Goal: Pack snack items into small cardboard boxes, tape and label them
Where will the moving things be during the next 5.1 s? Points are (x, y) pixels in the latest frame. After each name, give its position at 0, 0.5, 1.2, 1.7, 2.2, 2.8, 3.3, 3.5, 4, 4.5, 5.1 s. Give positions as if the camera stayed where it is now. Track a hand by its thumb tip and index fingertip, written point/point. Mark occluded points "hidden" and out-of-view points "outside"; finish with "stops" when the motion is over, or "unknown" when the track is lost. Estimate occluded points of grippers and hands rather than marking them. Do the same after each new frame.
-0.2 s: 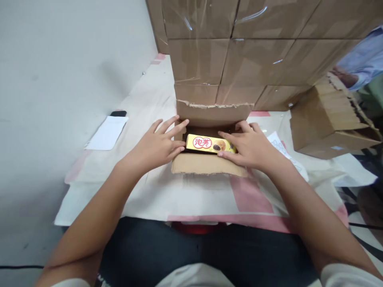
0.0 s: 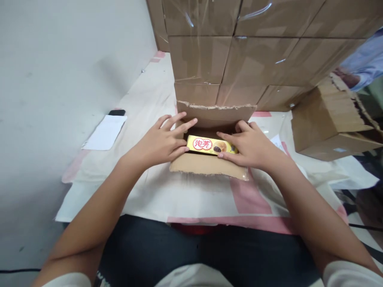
small cardboard box with torn flaps: (212, 143) (207, 150) (202, 153) (207, 152) (206, 147) (208, 147) (214, 141) (213, 137) (209, 144) (206, 139) (206, 136)
yellow snack box: (211, 146) (204, 151) (201, 154) (199, 149) (192, 150) (187, 147) (187, 147) (187, 147) (187, 147) hidden hidden
left hand: (186, 148)/(186, 148) (184, 156)/(177, 150) (178, 152)/(169, 145) (170, 138)/(166, 137) (159, 129)/(153, 130) (158, 127)/(153, 129) (182, 140)/(192, 131) (185, 142)/(185, 111) (177, 132)/(190, 127) (186, 160)/(191, 140) (181, 157)/(190, 134)
right hand: (218, 155)/(219, 135) (223, 163)/(213, 140) (217, 165)/(207, 146) (224, 158)/(217, 142) (226, 155)/(216, 146) (233, 149)/(228, 136) (231, 134)/(240, 109) (230, 134)/(239, 108) (231, 150)/(224, 126) (242, 127)/(239, 115) (253, 130)/(268, 125)

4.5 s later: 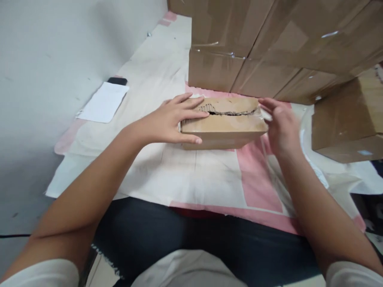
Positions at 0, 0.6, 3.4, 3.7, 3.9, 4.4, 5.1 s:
small cardboard box with torn flaps: (223, 124) (222, 121) (207, 110) (207, 110) (207, 110) (207, 110) (209, 112)
white tape dispenser: (282, 127) (282, 127) (271, 129) (273, 132) (271, 133) (277, 134) (271, 127)
left hand: (202, 143)/(208, 122) (193, 141)/(206, 115) (274, 143)/(275, 110) (283, 137)/(289, 119) (283, 129)/(281, 128) (295, 127)/(283, 128) (217, 105)/(213, 104)
right hand: (271, 113)/(267, 99) (274, 121)/(290, 118) unknown

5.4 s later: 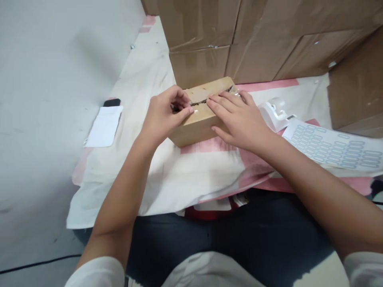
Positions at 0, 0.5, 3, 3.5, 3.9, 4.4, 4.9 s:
small cardboard box with torn flaps: (199, 114) (199, 114) hidden outside stops
sheet of blue-bordered labels: (332, 147) (332, 147) (332, 147) (332, 147) (332, 147) (332, 147) (327, 50)
left hand: (194, 111)/(188, 107) (195, 110)/(189, 101) (198, 122)/(200, 117) (175, 115)/(176, 116) unknown

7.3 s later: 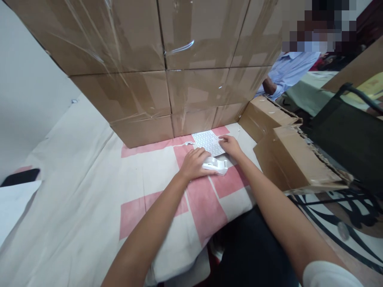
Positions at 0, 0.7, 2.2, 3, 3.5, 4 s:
white tape dispenser: (214, 166) (181, 140) hidden hidden hidden (127, 146)
blue and white snack bag: hidden hidden (114, 111) (105, 129) (105, 129) hidden
small cardboard box with notched flaps: hidden hidden (111, 80) (86, 81) (66, 81) (100, 231)
left hand: (219, 173)/(210, 159) (183, 142)/(174, 139) (105, 143)/(106, 142) (107, 144)/(107, 143) (106, 140)/(104, 139) unknown
right hand: (219, 141)/(218, 139) (227, 140)/(226, 138) (110, 123)/(116, 117) unknown

